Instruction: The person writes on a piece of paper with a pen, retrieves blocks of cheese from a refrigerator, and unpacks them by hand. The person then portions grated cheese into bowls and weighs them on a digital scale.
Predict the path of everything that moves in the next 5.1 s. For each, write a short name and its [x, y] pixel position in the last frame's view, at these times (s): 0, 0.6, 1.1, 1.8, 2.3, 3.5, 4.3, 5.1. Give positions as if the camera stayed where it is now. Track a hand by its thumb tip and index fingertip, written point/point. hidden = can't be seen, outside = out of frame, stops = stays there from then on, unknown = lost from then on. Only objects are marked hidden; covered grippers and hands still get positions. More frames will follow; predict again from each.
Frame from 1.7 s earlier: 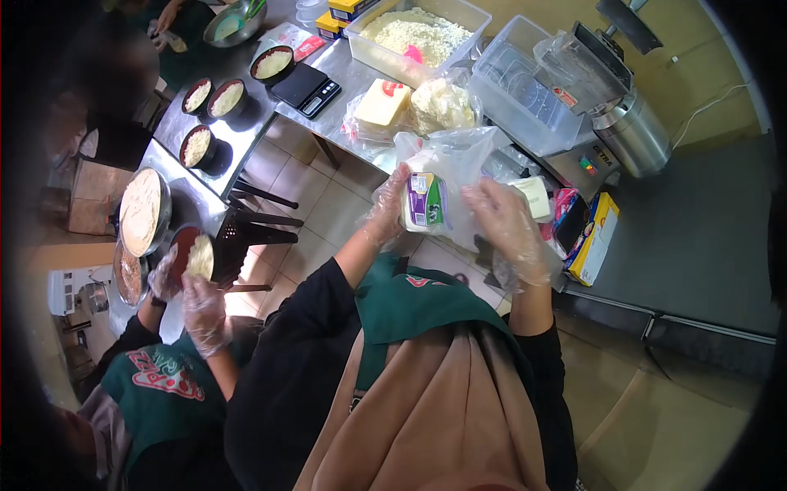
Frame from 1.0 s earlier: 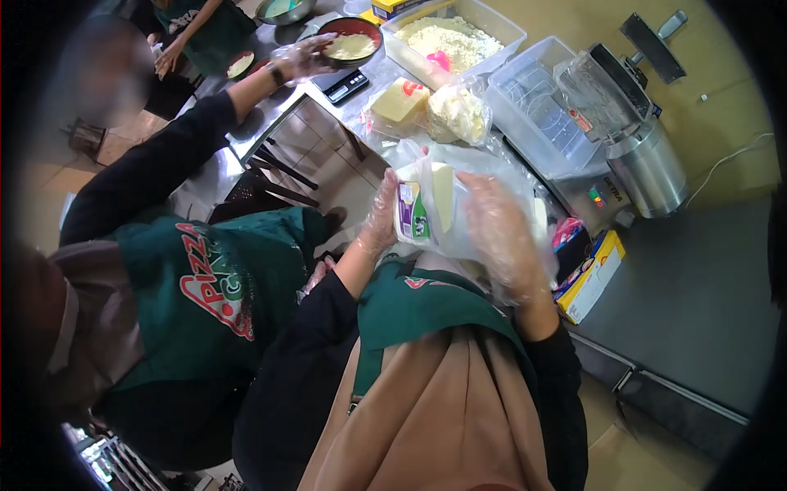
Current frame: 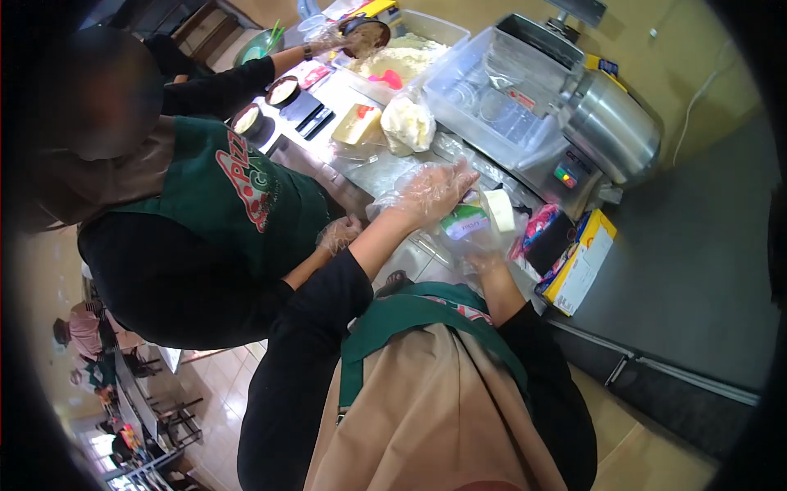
cheese block in plastic bag with purple-green label: [465, 216] [464, 193] [435, 201] [429, 192] [429, 196] [440, 202] stops
red and black bowl: [366, 38] [366, 38] [366, 38] [366, 38] [366, 38] [320, 144] [310, 112] [315, 127]
pink plastic spoon: [387, 80] [387, 80] [387, 80] [387, 80] [387, 80] [387, 80] [402, 90] [323, 112]
left hand: [475, 183]/[461, 163] [460, 225]/[470, 180] [430, 204]/[430, 184] [422, 201]/[423, 186] [415, 199]/[416, 189] [329, 155]/[327, 149] [316, 124]/[318, 124] [298, 144]/[307, 139]
right hand: [448, 211]/[456, 172] [456, 201]/[501, 169] [466, 201]/[460, 179] [455, 185]/[454, 169] [446, 184]/[453, 172] [400, 102]/[400, 98] [399, 90]/[405, 92] [336, 108]/[337, 108]

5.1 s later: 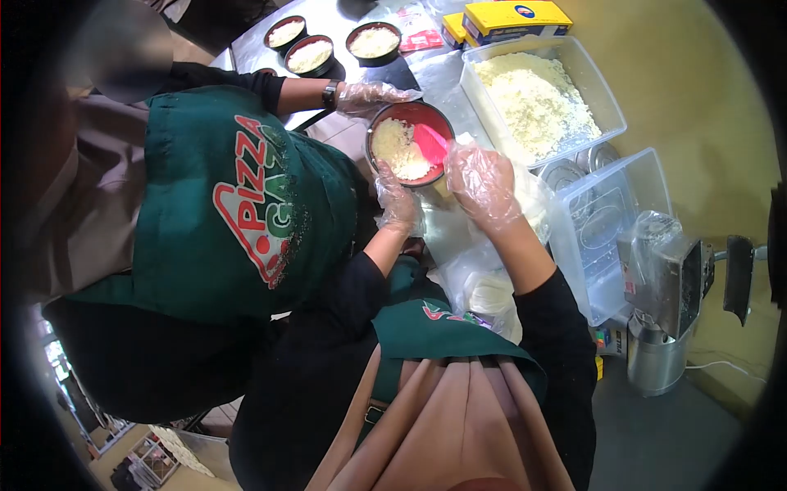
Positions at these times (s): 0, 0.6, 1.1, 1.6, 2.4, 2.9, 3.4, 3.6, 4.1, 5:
red and black bowl: [409, 144] [430, 138] [434, 143] [432, 157] [460, 133] [564, 99] [575, 85] [572, 83] [582, 85] [532, 69]
pink plastic spoon: [433, 144] [422, 139] [418, 147] [443, 138] [469, 148] [562, 111] [576, 105] [575, 98] [586, 104] [554, 119]
left hand: [377, 162]/[389, 145] [391, 136]/[409, 131] [396, 128]/[419, 131] [398, 137]/[416, 138] [436, 112]/[440, 102] [552, 111]/[560, 72] [561, 105]/[578, 71] [565, 84]/[567, 48] [572, 103]/[589, 67] [523, 57]/[517, 45]
right hand: [457, 162]/[458, 163] [452, 158]/[445, 140] [461, 171]/[450, 149] [476, 175]/[470, 147] [496, 171]/[499, 162] [575, 140]/[575, 118] [587, 143]/[584, 112] [586, 130]/[587, 108] [589, 133]/[587, 107] [563, 146]/[565, 122]

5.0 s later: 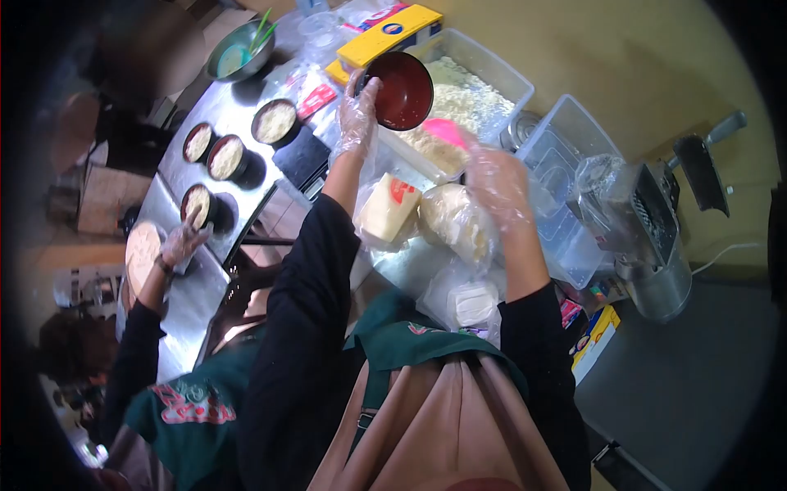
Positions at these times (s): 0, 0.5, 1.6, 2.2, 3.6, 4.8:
red and black bowl: [396, 91] [353, 161] [435, 79] [369, 120] [435, 346] [367, 370]
pink plastic spoon: [448, 134] [445, 167] [437, 118] [447, 137] [446, 158] [446, 158]
left hand: [381, 82]/[367, 72] [312, 170]/[326, 165] [437, 96]/[407, 53] [356, 122]/[325, 113] [404, 369]/[400, 335] [330, 402]/[330, 398]
right hand: [470, 155]/[459, 129] [472, 181]/[464, 158] [478, 140]/[452, 115] [471, 151]/[451, 129] [477, 351]/[450, 323] [402, 384]/[378, 355]

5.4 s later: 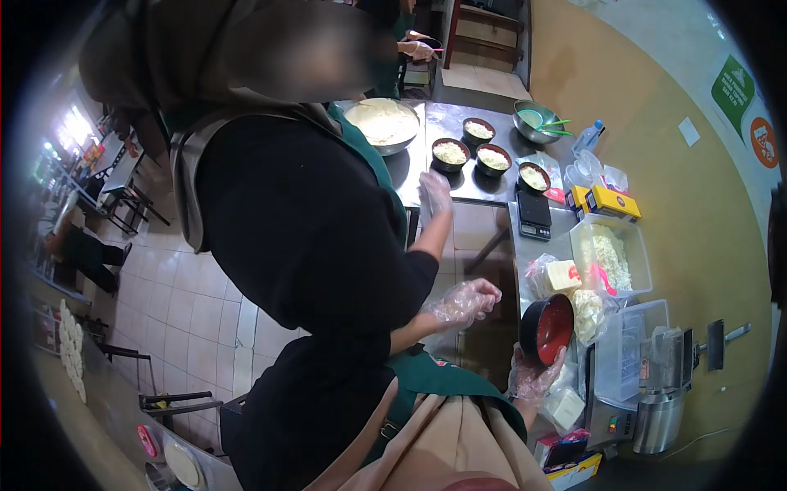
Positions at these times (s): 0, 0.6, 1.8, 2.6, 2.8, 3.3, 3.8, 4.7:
red and black bowl: [547, 330] [542, 303] [533, 307] [546, 320] [560, 267] [566, 196] [569, 206] [567, 208]
left hand: [493, 299]/[497, 296] [487, 321]/[490, 321] [481, 318]/[483, 317] [529, 304]/[523, 310] [542, 253]/[534, 259] [554, 191]/[549, 199] [557, 204]/[546, 201] [553, 349]/[547, 341]
right hand: [566, 348]/[553, 332] [564, 320]/[550, 304] [557, 318]/[540, 303] [573, 347]/[566, 336] [592, 358]/[585, 347] [616, 353]/[615, 349] [603, 392]/[605, 391] [565, 365]/[574, 360]

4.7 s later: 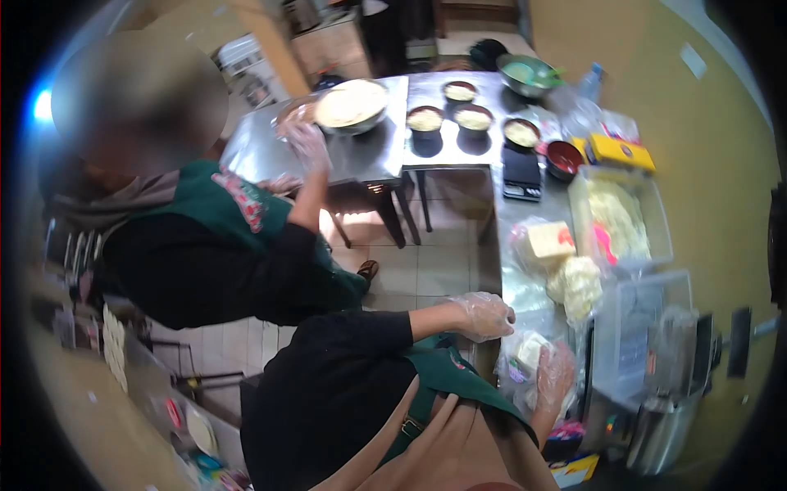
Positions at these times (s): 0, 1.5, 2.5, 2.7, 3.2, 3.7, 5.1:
left hand: [510, 331]/[509, 319] [395, 374]/[395, 358] [406, 382]/[405, 364] [405, 383]/[406, 367] [409, 388]/[409, 372] [409, 392]/[409, 375] [455, 372]/[457, 355]
right hand: [542, 350]/[557, 344] [520, 322]/[532, 279] [514, 352]/[532, 309] [513, 354]/[533, 310] [510, 356]/[532, 312] [511, 354]/[531, 311] [538, 396]/[580, 379]

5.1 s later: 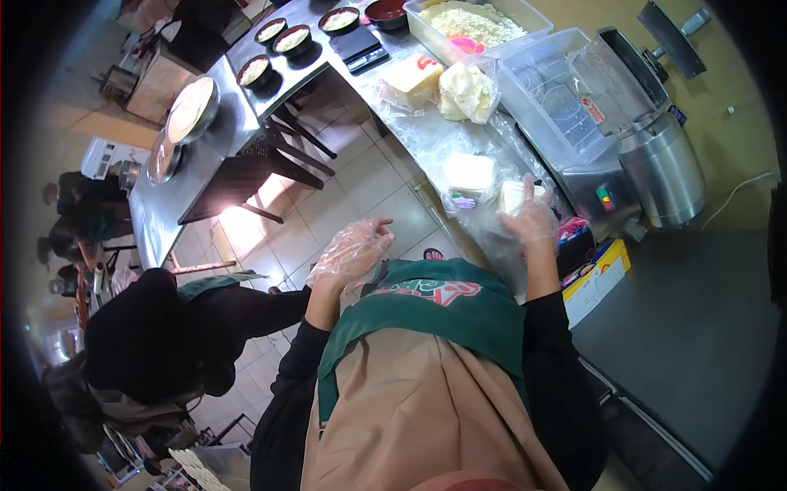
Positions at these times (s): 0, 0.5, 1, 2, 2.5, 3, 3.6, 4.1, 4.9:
cheese block in clear plastic wrap: [521, 201] [525, 205] [507, 241] [415, 278] [553, 407] outside [681, 440] [681, 442] [687, 440]
grey refrigerator freezer door: [652, 452] [652, 452] [652, 452] hidden outside stops
left hand: [390, 238]/[386, 223] [370, 217]/[373, 202] [419, 239]/[439, 197] [367, 282]/[391, 261] [548, 426]/[568, 410] outside/[651, 482] [553, 441]/[585, 404] [531, 364]/[546, 322] [554, 378]/[575, 341]
right hand: [503, 213]/[533, 172] [516, 206]/[548, 181] [516, 255]/[529, 222] [571, 488]/[581, 488] outside outside [684, 441]/[695, 448] [673, 464]/[679, 469] [681, 434]/[690, 456]

